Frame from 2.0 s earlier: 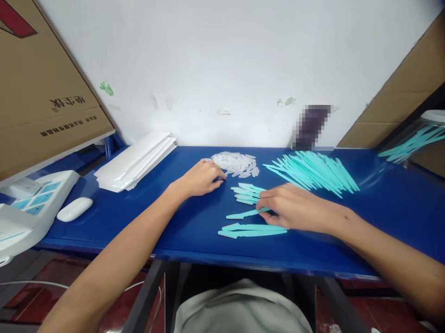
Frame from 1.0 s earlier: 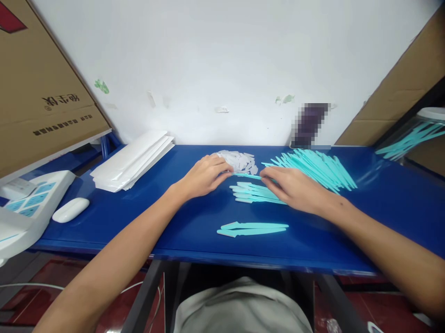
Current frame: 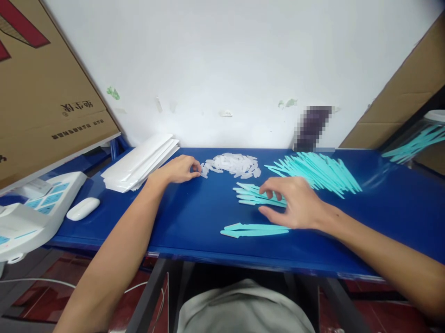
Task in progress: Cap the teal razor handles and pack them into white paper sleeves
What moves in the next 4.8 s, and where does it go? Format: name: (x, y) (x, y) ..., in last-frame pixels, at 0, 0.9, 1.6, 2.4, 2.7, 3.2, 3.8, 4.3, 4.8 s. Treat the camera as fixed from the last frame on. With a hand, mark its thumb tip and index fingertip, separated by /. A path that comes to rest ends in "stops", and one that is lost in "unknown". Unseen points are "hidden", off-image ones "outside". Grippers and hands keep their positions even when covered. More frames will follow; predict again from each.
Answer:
teal razor handle: (257, 227) (257, 214) (265, 188) (268, 190) hidden hidden hidden hidden hidden
teal razor handle: (254, 233) (254, 233) (254, 233) (254, 233) (254, 233) (253, 217) (267, 177) (271, 174) (273, 174)
translucent razor cap: (204, 174) (230, 171) (239, 176) hidden hidden hidden hidden hidden hidden
translucent razor cap: hidden hidden hidden hidden (203, 168) (211, 179) (233, 172) (226, 164) (232, 166)
left hand: (200, 175)/(199, 175) (229, 172)/(231, 171) (240, 178)/(242, 174) (221, 165)/(222, 164) (198, 170)/(201, 168) (208, 180)/(208, 181) (229, 171)/(229, 173) (224, 162)/(232, 155) (231, 167)/(229, 166)
right hand: (260, 207)/(261, 199) (265, 217)/(266, 219) (271, 191)/(284, 193) (268, 190)/(272, 193) (263, 210)/(265, 209) (264, 219)/(267, 224) (269, 174)/(276, 182) (272, 170)/(281, 178) (270, 172)/(280, 177)

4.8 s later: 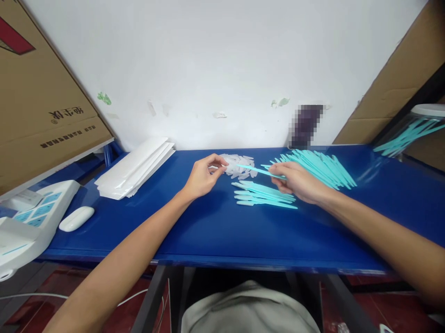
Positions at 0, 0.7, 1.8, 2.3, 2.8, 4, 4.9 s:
bunch of capped teal razors: (262, 195) (262, 195) (260, 194) (254, 199) (251, 203) (276, 169) (253, 200)
white paper sleeve: (135, 164) (135, 164) (135, 164) (135, 164) (129, 167) hidden (172, 187)
left hand: (228, 168)/(226, 167) (229, 167)/(225, 169) (203, 161)/(206, 161) (202, 171)/(200, 173) (172, 142)/(175, 156) unknown
right hand: (266, 172)/(277, 176) (268, 174)/(277, 176) (261, 204)/(256, 179) (265, 211)/(258, 197) (258, 206)/(251, 198) (251, 182)/(267, 189) (251, 199)/(265, 204)

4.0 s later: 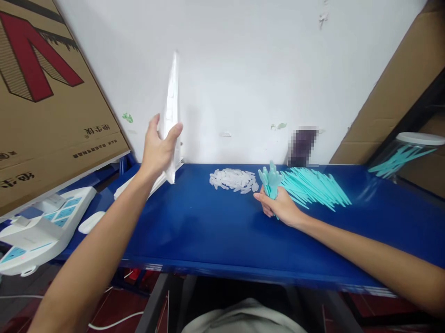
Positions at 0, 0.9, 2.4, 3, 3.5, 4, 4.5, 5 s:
bunch of capped teal razors: (271, 185) (252, 210) hidden hidden hidden hidden hidden hidden
white paper sleeve: hidden (185, 196) hidden (379, 168) (384, 188) (376, 190) stops
bunch of teal razor handles: hidden hidden hidden hidden hidden hidden (290, 188) (292, 205)
right hand: (252, 195)/(266, 202) (252, 211)/(265, 217) unknown

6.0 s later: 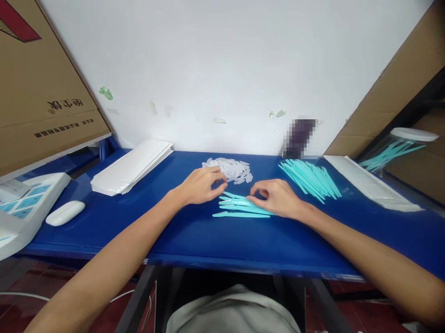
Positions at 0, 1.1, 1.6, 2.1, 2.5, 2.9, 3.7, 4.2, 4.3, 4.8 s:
bunch of teal razor handles: (243, 206) (243, 209) (244, 210) (244, 214) stops
left hand: (226, 185)/(224, 186) (230, 187)/(238, 185) (222, 178)/(207, 188) (221, 183)/(210, 191) (221, 183)/(209, 192) (218, 181)/(209, 191) (219, 180)/(215, 185) (220, 179)/(214, 186) (220, 179)/(216, 185) (220, 181)/(220, 183)
right hand: (248, 197)/(253, 198) (255, 207)/(254, 205) (243, 207)/(243, 201) (246, 209)/(243, 203) (248, 202)/(247, 202) (248, 206)/(248, 207) (247, 202)/(249, 207) (244, 215)/(240, 202) (244, 221)/(237, 203) (244, 213)/(236, 200)

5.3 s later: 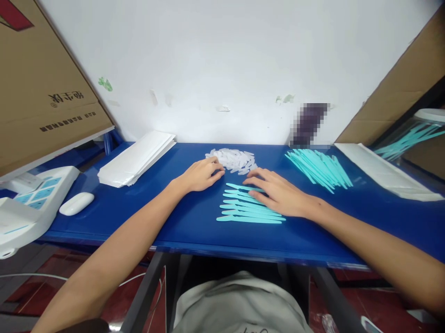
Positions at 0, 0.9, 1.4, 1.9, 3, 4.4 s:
teal razor handle: hidden (309, 169) (267, 181) (262, 183) (262, 188) hidden
left hand: (224, 173)/(224, 174) (232, 186)/(235, 186) (232, 180)/(230, 184) (230, 177)/(225, 180) (235, 185)/(243, 187) (229, 179)/(239, 180)
right hand: (250, 193)/(242, 187) (306, 162)/(309, 168) (262, 178)/(264, 181) (254, 182)/(256, 184) (251, 195)/(249, 183) (248, 203)/(239, 198)

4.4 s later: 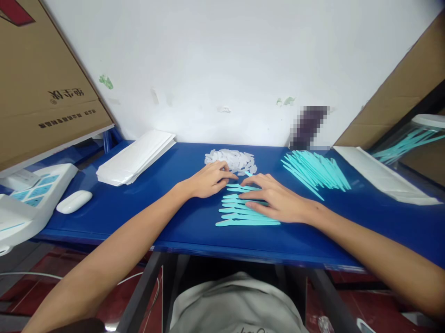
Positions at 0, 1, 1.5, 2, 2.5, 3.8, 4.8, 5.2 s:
teal razor handle: hidden hidden (261, 182) hidden hidden (271, 185) (258, 188) (258, 188)
teal razor handle: hidden hidden hidden hidden hidden (300, 182) (255, 183) (257, 184)
left hand: (229, 180)/(238, 181) (238, 208)/(244, 181) (238, 201)/(242, 179) (238, 199)/(242, 178) (233, 182)/(238, 179) (248, 179)/(248, 180) (222, 165)/(218, 173) (215, 165)/(216, 166)
right hand: (248, 204)/(238, 199) (246, 211)/(240, 196) (254, 212)/(251, 195) (249, 192)/(245, 183) (249, 192)/(245, 186) (295, 182)/(298, 184) (251, 183)/(251, 183) (255, 183)/(254, 184)

